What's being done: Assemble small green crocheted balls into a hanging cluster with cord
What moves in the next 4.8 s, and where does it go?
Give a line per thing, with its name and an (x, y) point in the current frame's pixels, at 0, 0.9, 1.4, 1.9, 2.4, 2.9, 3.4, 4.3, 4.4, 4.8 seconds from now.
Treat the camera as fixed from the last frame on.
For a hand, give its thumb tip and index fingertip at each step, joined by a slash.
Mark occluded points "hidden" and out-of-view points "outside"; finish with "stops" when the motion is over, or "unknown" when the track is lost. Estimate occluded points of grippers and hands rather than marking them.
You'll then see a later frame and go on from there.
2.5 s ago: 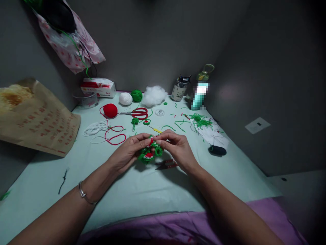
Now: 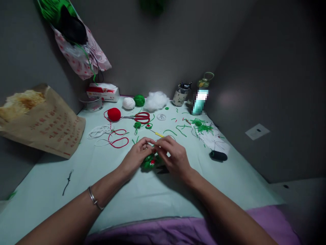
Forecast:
green and red crocheted ball cluster: (152, 161) (150, 160) (152, 158) (151, 156) (155, 161) (154, 160) (152, 160) (156, 166) (158, 167) (155, 166)
left hand: (158, 147)/(156, 145) (157, 151)/(156, 150) (158, 150)/(158, 148) (158, 150)/(157, 148) (159, 151)/(157, 151) (155, 148)/(152, 149) (154, 145)/(152, 146) (157, 157)/(157, 151) (158, 159)/(158, 152) (157, 153)/(155, 152)
right hand: (159, 147)/(155, 150) (158, 146)/(156, 149) (161, 138)/(162, 142) (165, 136)/(166, 138) (159, 141)/(160, 143) (158, 142)/(160, 146) (158, 143)/(159, 145) (158, 145)/(159, 149) (159, 145)/(159, 148) (161, 143)/(161, 145)

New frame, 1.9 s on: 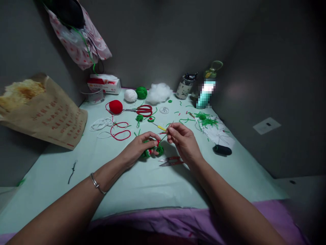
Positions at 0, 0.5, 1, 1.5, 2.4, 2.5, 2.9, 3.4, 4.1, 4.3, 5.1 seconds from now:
green and red crocheted ball cluster: (153, 149) (157, 153) (156, 152) (155, 152) (158, 158) (160, 160) (157, 158) (158, 156) (162, 156) (159, 153) (157, 146)
left hand: (161, 143)/(160, 141) (161, 144)/(159, 143) (158, 141)/(155, 142) (156, 138)/(154, 139) (159, 150)/(159, 143) (160, 152)/(160, 145) (159, 146)/(158, 144) (158, 139)/(155, 142) (163, 148)/(163, 143) (161, 148)/(159, 140) (155, 138)/(154, 133)
right hand: (168, 129)/(169, 130) (161, 133)/(162, 136) (160, 135)/(162, 139) (160, 135)/(161, 138) (160, 138)/(161, 142) (161, 137)/(162, 141) (163, 135)/(164, 138) (159, 137)/(159, 140) (164, 133)/(164, 135) (165, 132)/(165, 134) (168, 129)/(168, 130)

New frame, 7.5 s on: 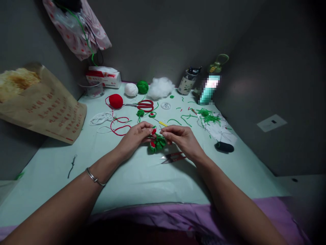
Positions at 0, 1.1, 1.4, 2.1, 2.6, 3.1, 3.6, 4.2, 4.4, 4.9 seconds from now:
left hand: (155, 129)/(154, 129) (155, 128)/(154, 130) (154, 127)/(153, 128) (157, 130)/(153, 132) (156, 128)/(153, 132) (157, 129)/(154, 133) (159, 130)/(156, 134) (159, 131)/(155, 132) (160, 134)/(156, 136) (160, 135)/(156, 137)
right hand: (161, 134)/(160, 135) (166, 129)/(163, 128) (162, 136)/(158, 137) (162, 137)/(158, 139) (164, 135)/(159, 136) (163, 137)/(158, 137) (163, 135)/(159, 137) (165, 131)/(161, 127) (162, 134)/(158, 135) (160, 135)/(158, 137)

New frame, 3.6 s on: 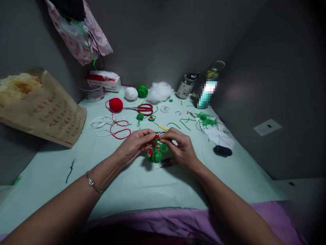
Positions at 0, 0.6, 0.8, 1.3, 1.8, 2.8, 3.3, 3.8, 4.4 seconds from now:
green and red crocheted ball cluster: (156, 150) (150, 146) (151, 149) (151, 150) (151, 151) (155, 152) (160, 152) (158, 154) (159, 157)
left hand: (158, 135)/(156, 138) (158, 136)/(154, 136) (159, 139)/(155, 140) (159, 139)/(156, 141) (160, 138)/(155, 144) (160, 138)/(157, 140) (161, 143)/(158, 143) (163, 145)/(156, 144) (166, 153)/(163, 151)
right hand: (162, 139)/(158, 141) (164, 135)/(161, 131) (161, 139)/(157, 139) (159, 139)/(157, 141) (161, 139)/(157, 142) (160, 135)/(162, 139) (160, 137)/(162, 140) (160, 139)/(162, 142) (166, 133)/(168, 136)

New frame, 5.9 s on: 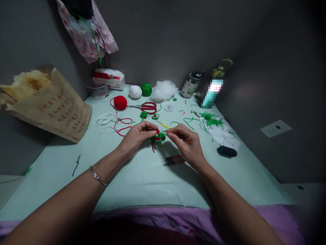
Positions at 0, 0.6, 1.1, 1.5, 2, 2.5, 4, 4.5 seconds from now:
green and red crocheted ball cluster: (158, 137) (156, 137) (159, 139) (158, 139) (161, 151) (160, 156) (155, 152) (152, 145)
left hand: (158, 131)/(157, 128) (157, 131)/(155, 124) (161, 132)/(157, 127) (161, 132)/(155, 125) (166, 144)/(161, 136) (168, 148)/(162, 140) (167, 145)/(161, 141) (160, 134)/(160, 131)
right hand: (168, 134)/(167, 138) (168, 136)/(167, 140) (164, 135)/(164, 139) (161, 136)/(161, 136) (164, 138)/(163, 140) (166, 142)/(168, 144) (164, 136)/(170, 145) (177, 149)/(177, 147)

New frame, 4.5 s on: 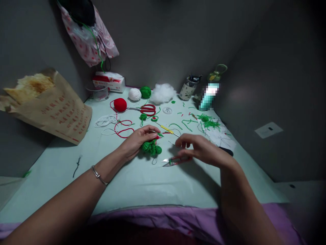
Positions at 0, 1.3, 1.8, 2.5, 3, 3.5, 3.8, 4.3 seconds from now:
green and red crocheted ball cluster: (151, 146) (155, 148) (154, 147) (144, 150) (142, 158) stops
orange thread snips: (176, 161) (171, 136) (172, 136) (172, 167) stops
left hand: (160, 135)/(159, 132) (162, 141)/(164, 132) (161, 138)/(162, 129) (154, 129)/(154, 129) (153, 129)/(153, 129) (142, 122)/(140, 127) (145, 124)/(146, 124) (143, 120)/(144, 119)
right hand: (176, 150)/(176, 148) (168, 139)/(162, 136) (170, 140)/(165, 138) (174, 137)/(174, 142) (172, 140)/(169, 142) (169, 130)/(170, 132) (168, 128)/(169, 131) (170, 126)/(171, 128)

